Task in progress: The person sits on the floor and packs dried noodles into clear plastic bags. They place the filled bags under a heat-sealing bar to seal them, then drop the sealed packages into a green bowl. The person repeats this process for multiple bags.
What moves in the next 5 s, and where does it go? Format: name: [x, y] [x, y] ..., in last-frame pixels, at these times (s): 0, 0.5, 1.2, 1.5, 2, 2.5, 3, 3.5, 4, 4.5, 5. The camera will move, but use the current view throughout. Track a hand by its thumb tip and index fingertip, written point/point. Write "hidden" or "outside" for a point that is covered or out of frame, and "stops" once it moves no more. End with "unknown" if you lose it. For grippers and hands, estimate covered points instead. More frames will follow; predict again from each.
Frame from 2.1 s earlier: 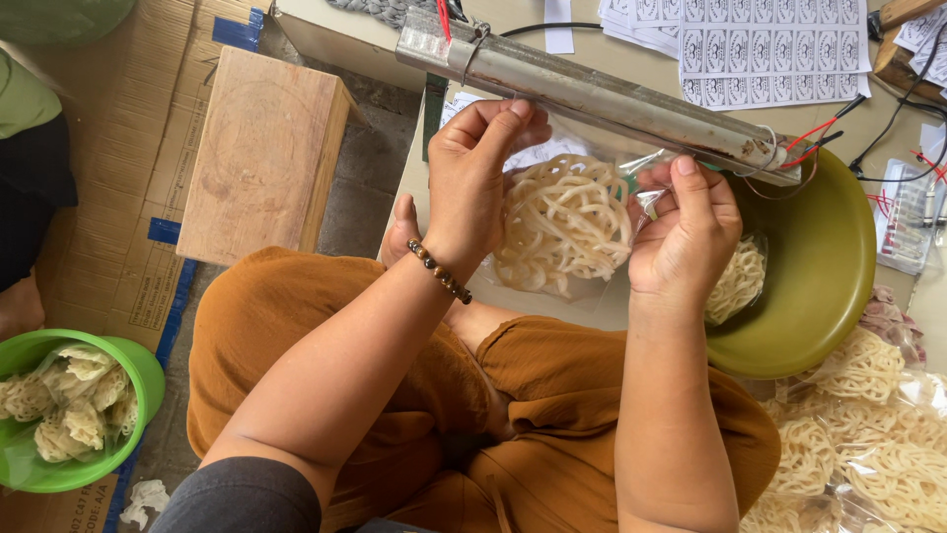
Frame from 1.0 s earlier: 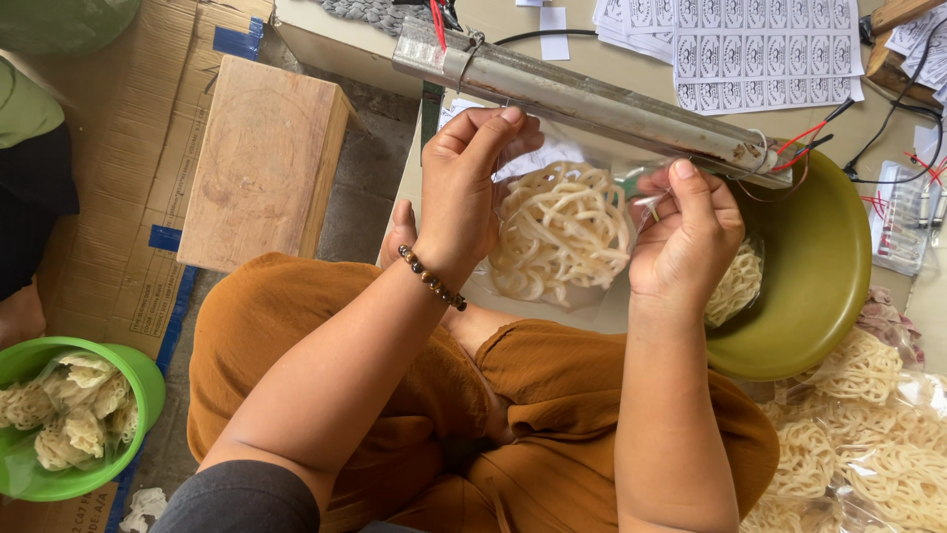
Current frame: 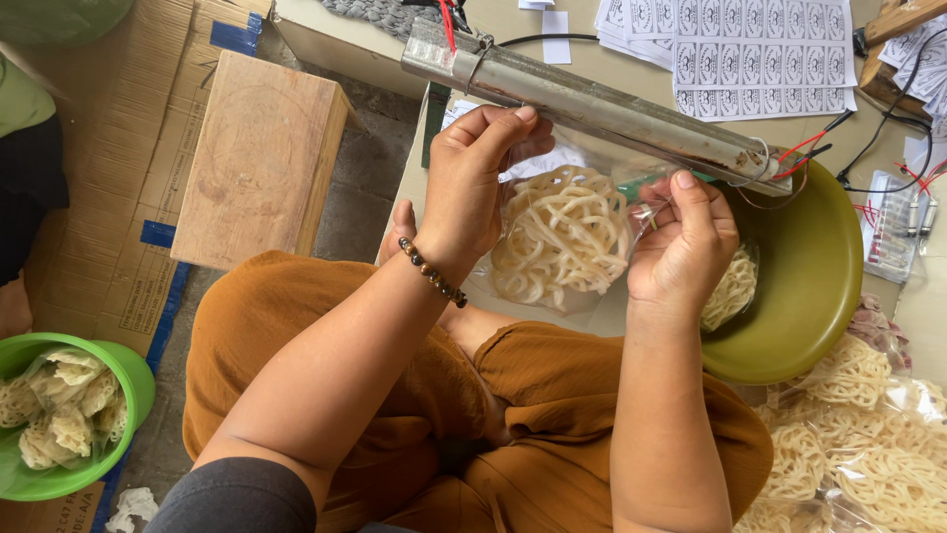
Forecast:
clear bag of dried noodles: [561, 234] [568, 231] [556, 281] [561, 290] [555, 272] [589, 357] [606, 371] [916, 473] [916, 473] hidden hidden
clear bag of dried noodles: [729, 289] [729, 289] [729, 289] [729, 289] [729, 289] [729, 289] [729, 289] [729, 289] [727, 299] [730, 328] [642, 287]
left hand: [527, 112]/[528, 128] [526, 109]/[528, 124] [526, 216]/[531, 221] [539, 233]/[539, 241] [430, 180]/[441, 189] [532, 336]/[529, 322] [532, 385]/[533, 333] [573, 267]/[550, 293] [569, 247]/[566, 270] [609, 335]/[598, 205] [574, 248]/[596, 201]
right hand: [680, 176]/[682, 184] [686, 166]/[687, 176] [623, 246]/[610, 242] [619, 265]/[601, 254] [680, 311]/[653, 243] [566, 387]/[582, 316] [558, 367]/[574, 275] [857, 258]/[880, 263] [693, 279]/[690, 269] [788, 255]/[803, 247] [714, 255]/[712, 246]

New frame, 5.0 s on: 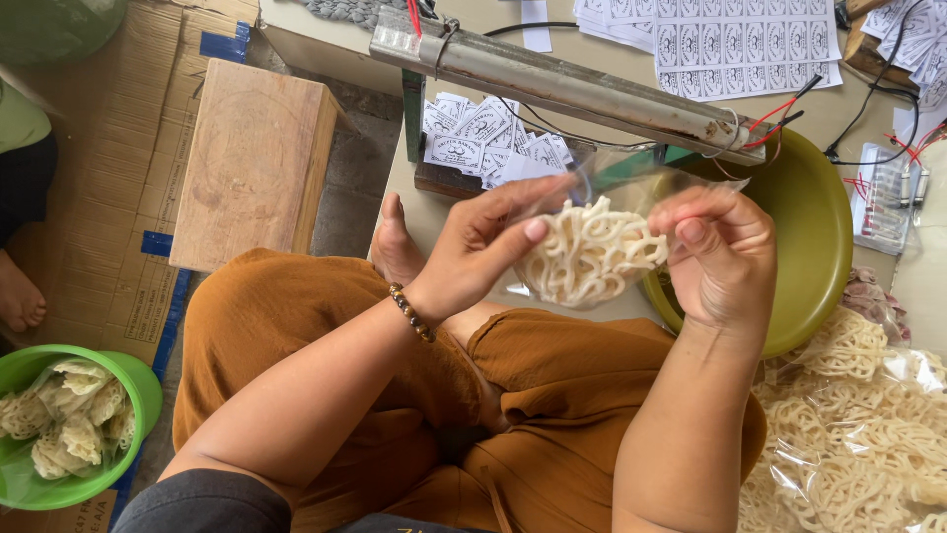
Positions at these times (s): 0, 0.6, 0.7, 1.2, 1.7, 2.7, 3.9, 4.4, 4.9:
clear bag of dried noodles: [592, 249] [535, 252] [537, 248] [545, 217] [518, 234] [512, 203] [540, 197] stops
left hand: [544, 225]/[565, 179] [509, 182]/[516, 174] [517, 187]/[524, 158] [519, 185]/[523, 190] [494, 175]/[462, 170] [489, 134]/[488, 141] [497, 105]/[498, 112] stops
right hand: [684, 226]/[683, 217] [669, 227]/[668, 226] [673, 227]/[672, 226] [675, 209]/[677, 227] [662, 222]/[678, 217] [660, 179]/[657, 169] [667, 150]/[664, 157] stops

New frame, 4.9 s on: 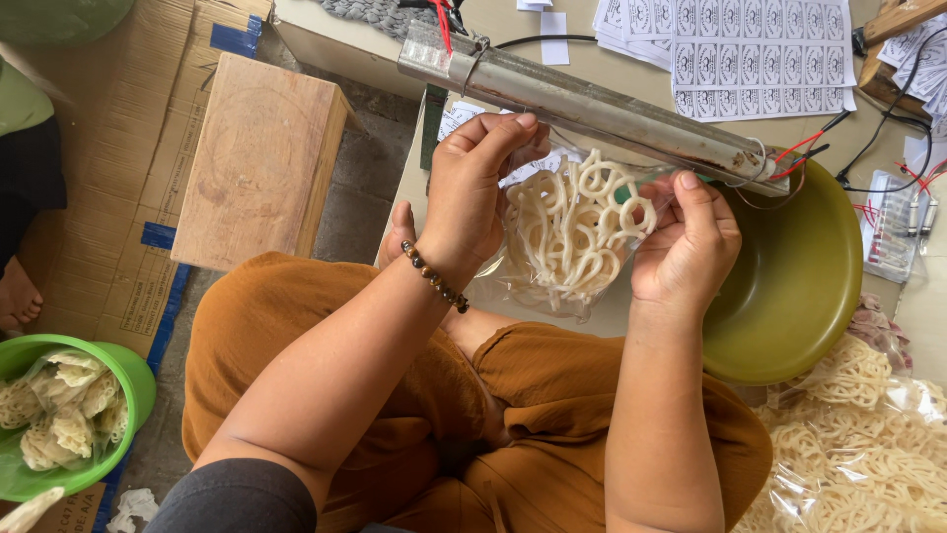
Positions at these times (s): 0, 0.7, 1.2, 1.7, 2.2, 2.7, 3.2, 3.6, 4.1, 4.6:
clear bag of dried noodles: [574, 228] [574, 229] [568, 235] [562, 283] [563, 280] [565, 268] [594, 341] outside stops
clear bag of dried noodles: hidden hidden hidden hidden hidden [695, 264] [695, 264] [695, 264] [715, 258] [779, 367]
left hand: [530, 120]/[530, 128] [528, 121]/[528, 130] [516, 130]/[518, 137] [536, 216]/[537, 215] [500, 193]/[499, 198] [538, 257]/[522, 180] [561, 339]/[567, 279] [523, 308]/[547, 145] [565, 275]/[579, 221] [627, 370]/[623, 230]
right hand: [689, 178]/[685, 186] [687, 175]/[683, 181] [686, 181]/[680, 185] [636, 242]/[625, 237] [705, 241]/[688, 247] [556, 315]/[579, 246] [570, 373]/[622, 310] unknown

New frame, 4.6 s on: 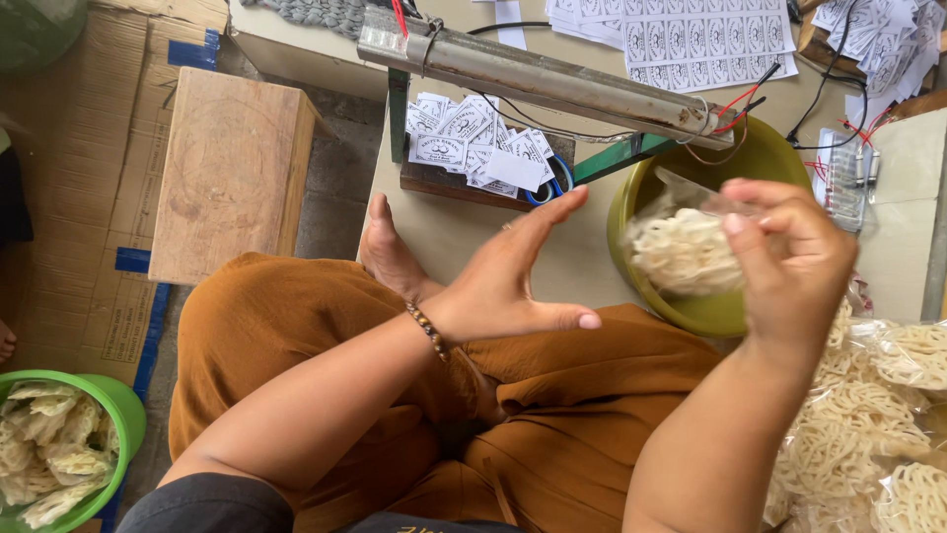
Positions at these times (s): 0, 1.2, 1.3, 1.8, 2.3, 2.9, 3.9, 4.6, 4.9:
clear bag of dried noodles: [685, 247] [553, 257] [549, 253] [531, 230] [533, 240] [539, 255] [534, 217] [544, 193] [524, 195]
left hand: [595, 319]/[579, 191] [526, 194]/[560, 185] [514, 183]/[543, 173] [500, 182]/[488, 162] [495, 178]/[491, 132] [545, 223]/[548, 192] [486, 182]/[503, 161] [490, 136]/[488, 148] [486, 108]/[485, 119]
right hand: [720, 215]/[740, 243] [646, 221]/[624, 212] [647, 218]/[627, 208] [641, 217]/[661, 214] [594, 246]/[599, 189] [604, 226]/[592, 212] [627, 225]/[646, 222] [659, 179]/[659, 169] [638, 148]/[639, 151]

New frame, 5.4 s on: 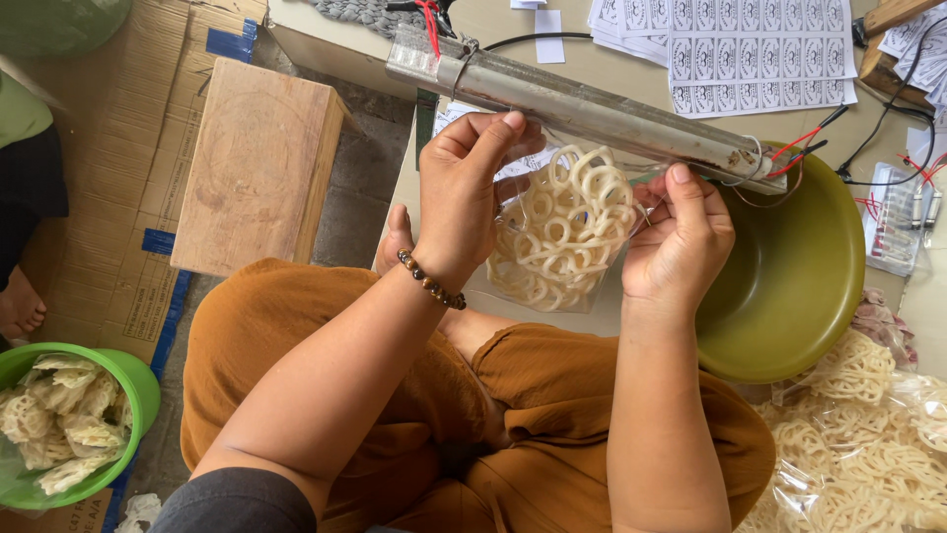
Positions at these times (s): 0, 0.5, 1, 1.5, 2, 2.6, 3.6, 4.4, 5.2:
clear bag of dried noodles: [565, 228] [567, 228] [565, 233] [565, 236] [564, 231] [567, 232] [557, 282] [554, 288] [605, 466]
left hand: [520, 115]/[523, 129] [517, 116]/[522, 132] [518, 116]/[524, 133] [520, 116]/[519, 136] [510, 117]/[514, 130] [512, 117]/[515, 130] [537, 228]/[542, 229] [504, 218]/[505, 224] [515, 469]/[549, 417]
right hand: [682, 169]/[680, 181] [682, 170]/[680, 180] [682, 174]/[680, 183] [681, 178]/[679, 186] [677, 169]/[676, 177] [678, 169]/[676, 177] [625, 259]/[617, 249] [712, 265]/[698, 282] [546, 430]/[570, 398]

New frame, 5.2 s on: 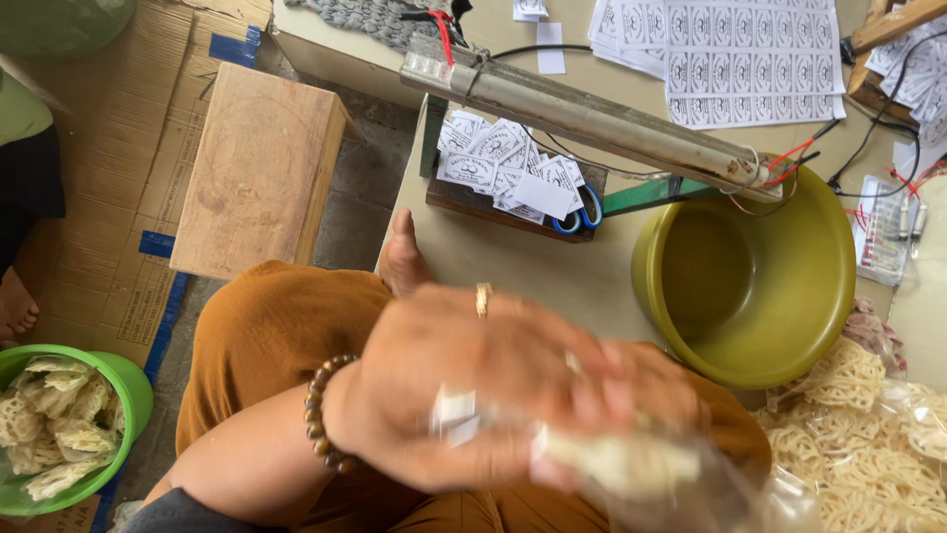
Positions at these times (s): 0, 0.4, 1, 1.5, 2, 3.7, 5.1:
clear bag of dried noodles: [621, 462] [620, 488] [560, 319] [575, 325] [632, 305] hidden hidden
olive green plastic bowl: [744, 275] [744, 275] [744, 275] [744, 275] [744, 275] [798, 433] [164, 226]
left hand: [548, 456]/[580, 407] [536, 492]/[560, 455] [528, 315]/[534, 275] [566, 366]/[566, 252] [579, 331]/[588, 265] outside/[390, 429] [208, 308]/[190, 313]
right hand: [557, 430]/[580, 400] [593, 415]/[475, 363] [550, 359]/[572, 276] [614, 358]/[596, 300] [675, 353]/[689, 325] [696, 516]/[700, 430] [423, 389]/[411, 372]

